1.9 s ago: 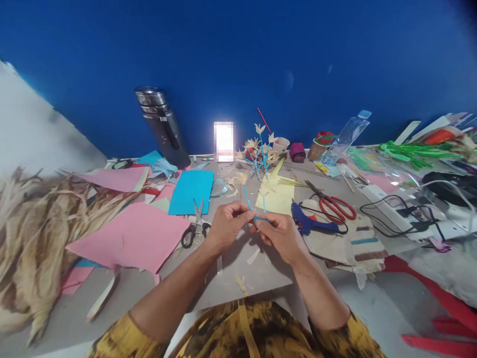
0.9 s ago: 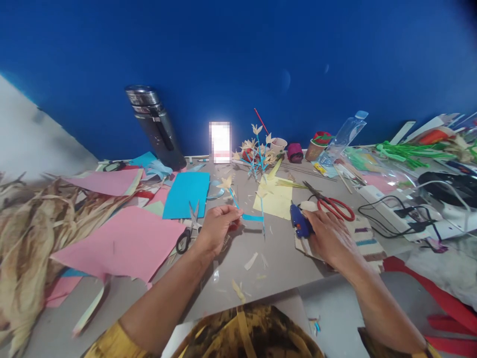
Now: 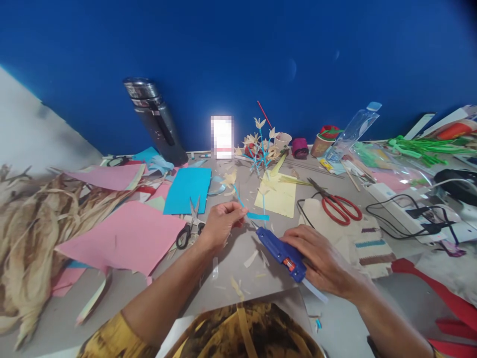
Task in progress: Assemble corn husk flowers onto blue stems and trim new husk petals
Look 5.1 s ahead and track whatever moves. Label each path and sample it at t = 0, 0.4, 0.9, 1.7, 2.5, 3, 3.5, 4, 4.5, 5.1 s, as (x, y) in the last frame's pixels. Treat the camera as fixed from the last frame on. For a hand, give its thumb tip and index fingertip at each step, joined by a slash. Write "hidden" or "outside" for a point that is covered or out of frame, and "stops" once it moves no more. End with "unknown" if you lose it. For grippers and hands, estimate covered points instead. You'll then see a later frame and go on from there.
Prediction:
blue hot glue gun: (282, 253) (280, 247) (285, 246) (283, 239) (303, 234) (315, 231) stops
blue paper strip: (258, 217) (260, 219) (258, 217) (258, 217) (263, 216) (251, 222) (244, 217) (250, 231) (242, 224) (254, 227)
right hand: (294, 256)/(280, 244) (292, 251)/(280, 240) (288, 250)/(283, 244) (291, 249)/(287, 247) (300, 226)/(297, 215) (259, 228)/(253, 229) (246, 227)/(245, 232) (266, 209)/(247, 231) (258, 234)/(263, 241) (264, 221)/(261, 228)

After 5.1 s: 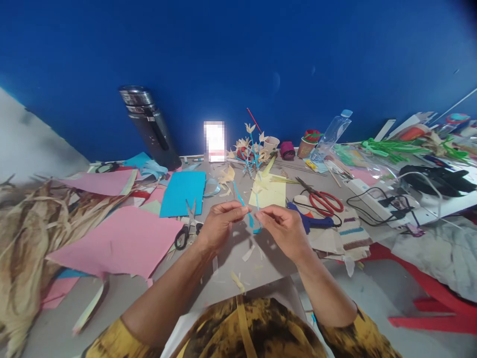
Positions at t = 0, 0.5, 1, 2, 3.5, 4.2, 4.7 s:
blue paper strip: (251, 221) (247, 219) (251, 228) (257, 232) stops
left hand: (249, 208)/(245, 211) (249, 211)/(246, 221) (253, 215)/(250, 219) (251, 207)/(240, 216) (251, 206)/(243, 217) (256, 211)/(245, 223) (249, 206)/(239, 220)
right hand: (260, 215)/(258, 222) (252, 218)/(251, 225) (253, 226)/(254, 235) (265, 219)/(256, 222) (258, 231)/(254, 236) (258, 229)/(253, 230) (260, 227)/(254, 230)

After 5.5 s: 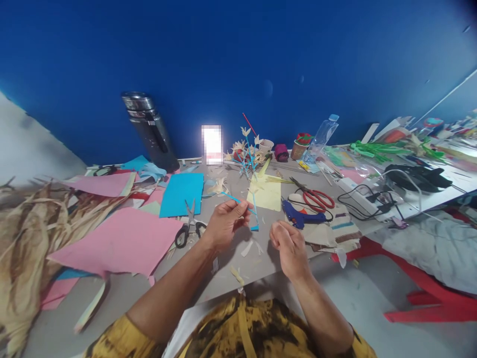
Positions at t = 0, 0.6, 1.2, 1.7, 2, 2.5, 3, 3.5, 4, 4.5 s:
corn husk flower on blue stem: (233, 198) (238, 201) (233, 202) (219, 187) (214, 183) (211, 184) (214, 183) (220, 187) (222, 188) (217, 183)
corn husk flower on blue stem: hidden hidden hidden hidden hidden hidden (253, 169) (255, 195) (226, 180) (221, 180)
left hand: (250, 202)/(251, 209) (247, 209)/(246, 207) (239, 203)/(243, 202) (226, 189)/(227, 188) (220, 189)/(223, 187) (218, 191)/(221, 190) (220, 193)/(222, 188) (223, 192)/(224, 195) (229, 195)/(227, 193) (220, 190)/(219, 189)
right hand: (275, 224)/(279, 245) (257, 233)/(256, 237) (258, 235)/(260, 251) (274, 234)/(268, 243) (276, 182)/(276, 190) (252, 169)/(258, 171) (257, 175)/(258, 175) (259, 207)/(264, 210) (231, 188)/(232, 187) (221, 189)/(222, 189)

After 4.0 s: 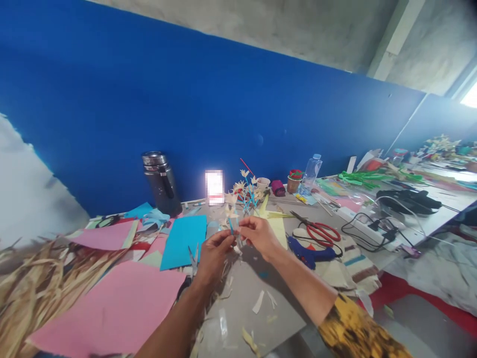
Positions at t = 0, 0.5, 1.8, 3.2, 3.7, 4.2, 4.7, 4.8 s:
left hand: (236, 235)/(234, 234) (227, 231)/(225, 230) (227, 234)/(229, 238) (230, 234)/(228, 232) (232, 235)/(232, 232) (233, 237)/(231, 231) (232, 236)/(232, 233) (233, 236)/(232, 234)
right hand: (237, 228)/(239, 227) (228, 230)/(229, 230) (229, 234)/(227, 232) (229, 233)/(231, 237) (231, 230)/(234, 234) (232, 230)/(235, 233) (233, 229)/(238, 237) (233, 229)/(238, 237)

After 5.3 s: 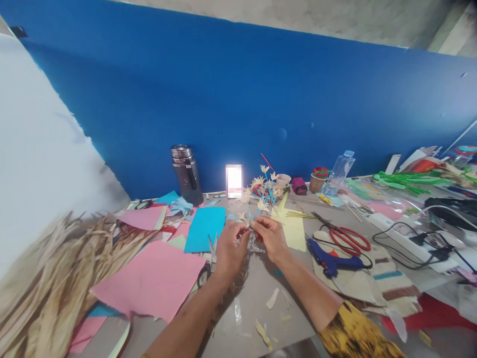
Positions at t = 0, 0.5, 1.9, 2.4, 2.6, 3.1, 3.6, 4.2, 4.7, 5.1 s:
corn husk flower on blue stem: (245, 222) (240, 221) (238, 218) (238, 220) (237, 222) (235, 222) (226, 220) (231, 222) (231, 217) (227, 219)
corn husk flower on blue stem: (255, 217) (246, 220) (247, 222) (247, 224) (246, 226) (245, 223) (236, 218) stops
left hand: (252, 232)/(251, 234) (247, 226)/(243, 230) (250, 228)/(242, 235) (250, 230)/(244, 232) (248, 230)/(243, 232) (249, 227)/(240, 229) (236, 221)/(231, 228) (242, 227)/(234, 232) (246, 223)/(237, 226) (240, 224)/(232, 230)
right hand: (251, 222)/(254, 231) (246, 228)/(248, 237) (248, 236)/(243, 243) (247, 239)/(243, 243) (245, 238)/(244, 242) (248, 233)/(251, 237) (240, 233)/(239, 239) (240, 240)/(243, 242) (248, 230)/(243, 237) (240, 236)/(241, 241)

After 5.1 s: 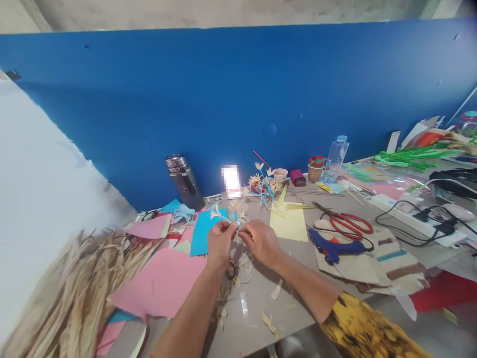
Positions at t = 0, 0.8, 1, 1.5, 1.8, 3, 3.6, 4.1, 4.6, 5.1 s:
corn husk flower on blue stem: (226, 220) (244, 218) (242, 219) (243, 220) (227, 216) (242, 217) (248, 224) stops
corn husk flower on blue stem: (236, 218) (252, 217) (250, 217) (251, 218) (235, 215) (245, 213) (252, 206) (256, 212) (255, 205) (261, 211)
left hand: (238, 222)/(231, 229) (252, 227)/(248, 229) (250, 226)/(245, 231) (249, 225)/(244, 231) (236, 222)/(234, 226) (248, 226)/(248, 227) (252, 227)/(251, 236) (253, 234)/(253, 232) (250, 230)/(251, 231) (248, 228)/(248, 230)
right hand: (240, 234)/(242, 239) (250, 218)/(252, 224) (249, 218)/(252, 224) (250, 216)/(251, 223) (241, 230)/(238, 234) (246, 224)/(247, 226) (250, 217)/(253, 223) (252, 217)/(256, 224) (251, 218)/(253, 223) (250, 216)/(251, 223)

